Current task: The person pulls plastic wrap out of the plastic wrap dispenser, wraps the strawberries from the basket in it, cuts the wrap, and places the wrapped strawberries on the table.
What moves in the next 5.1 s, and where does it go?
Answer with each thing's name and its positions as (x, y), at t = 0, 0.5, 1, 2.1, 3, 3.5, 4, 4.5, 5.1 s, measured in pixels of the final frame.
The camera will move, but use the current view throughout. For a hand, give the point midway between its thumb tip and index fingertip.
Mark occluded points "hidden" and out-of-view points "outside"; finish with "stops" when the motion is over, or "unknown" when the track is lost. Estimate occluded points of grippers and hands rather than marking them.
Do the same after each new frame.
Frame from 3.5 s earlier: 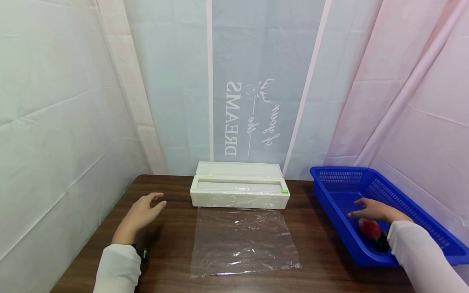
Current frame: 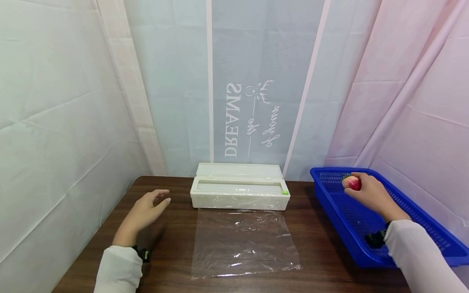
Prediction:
red and cream strawberry: (353, 183) (339, 179) (329, 179) (300, 191) (278, 202) (269, 209) (260, 217) (255, 221) (251, 225)
left hand: (170, 196) (178, 197) (185, 196) (206, 204) (224, 209) (231, 210) (243, 217) (247, 222) (247, 228)
right hand: (353, 184) (340, 178) (329, 178) (300, 191) (279, 205) (270, 212) (261, 220) (256, 225) (256, 229)

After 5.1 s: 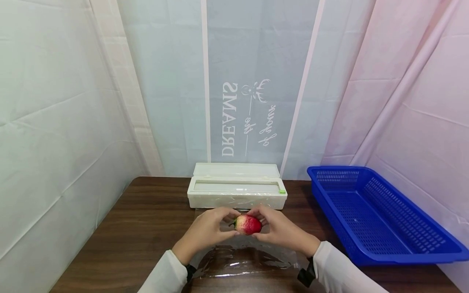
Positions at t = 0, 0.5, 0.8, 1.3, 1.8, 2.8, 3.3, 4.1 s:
red and cream strawberry: (248, 225) (247, 232) (246, 240) (245, 248) (246, 254) stops
left hand: (244, 227) (244, 235) (243, 243) (244, 252) (244, 259) (244, 261) (243, 261) (229, 258)
right hand: (253, 228) (253, 236) (252, 244) (251, 251) (251, 257) (251, 259) (250, 260) (266, 258)

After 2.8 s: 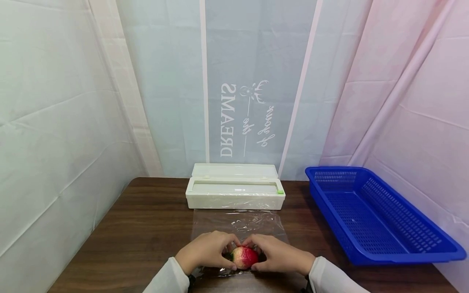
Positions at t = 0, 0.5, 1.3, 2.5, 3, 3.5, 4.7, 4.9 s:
left hand: (243, 262) (242, 262) (227, 259) (223, 279) (223, 274) (223, 270) (232, 258) (230, 256)
right hand: (250, 260) (249, 260) (264, 259) (272, 275) (271, 274) (271, 268) stops

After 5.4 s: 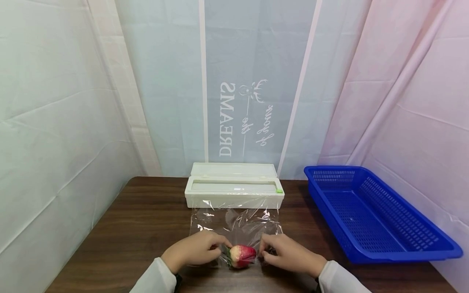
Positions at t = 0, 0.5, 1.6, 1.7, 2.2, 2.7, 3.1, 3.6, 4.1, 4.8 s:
red and cream strawberry: (241, 256) (241, 252) (243, 247) (243, 248) (242, 254) (242, 253) (242, 251) (241, 249) stops
clear plastic wrap sheet: (237, 234) (237, 231) (238, 228) (238, 228) (237, 228) (236, 228) (238, 227) (238, 226) stops
left hand: (228, 252) (228, 250) (244, 247) (244, 249) (244, 255) (242, 248) (239, 241) (245, 252) (244, 247) (242, 245)
right hand: (266, 257) (263, 249) (249, 246) (248, 248) (247, 252) (245, 255) (245, 254) (245, 252) (247, 249) (242, 251)

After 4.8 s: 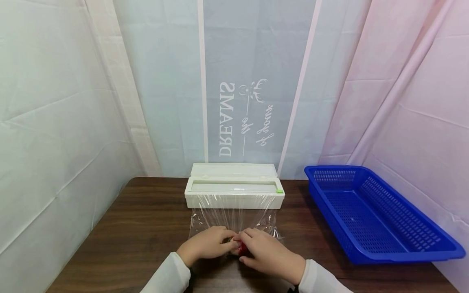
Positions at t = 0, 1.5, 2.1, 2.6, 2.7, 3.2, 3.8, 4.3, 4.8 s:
red and cream strawberry: (240, 247) (239, 237) (240, 234) (239, 232) (240, 231) (240, 229) (239, 224) (239, 221) (238, 218)
clear plastic wrap sheet: (236, 224) (237, 217) (236, 216) (237, 215) (237, 215) (238, 215) (235, 217) (231, 220) (229, 218)
left hand: (242, 246) (239, 239) (242, 239) (242, 235) (242, 234) (243, 231) (243, 226) (232, 226) (222, 220)
right hand: (242, 252) (240, 238) (241, 234) (245, 231) (246, 231) (247, 229) (240, 229) (240, 224) (239, 219)

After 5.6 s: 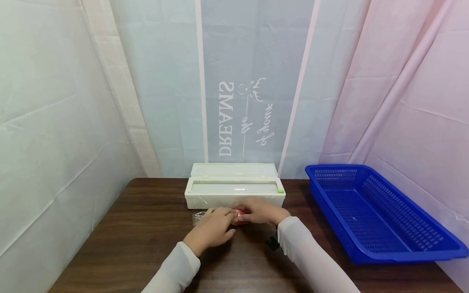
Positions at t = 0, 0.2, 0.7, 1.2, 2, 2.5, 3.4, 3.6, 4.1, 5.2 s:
left hand: (239, 223) (238, 223) (237, 218) (237, 217) (214, 193) (193, 186) stops
right hand: (240, 217) (241, 217) (239, 213) (240, 212) (240, 213) (241, 213) (241, 213) (242, 213) (243, 214) (273, 191)

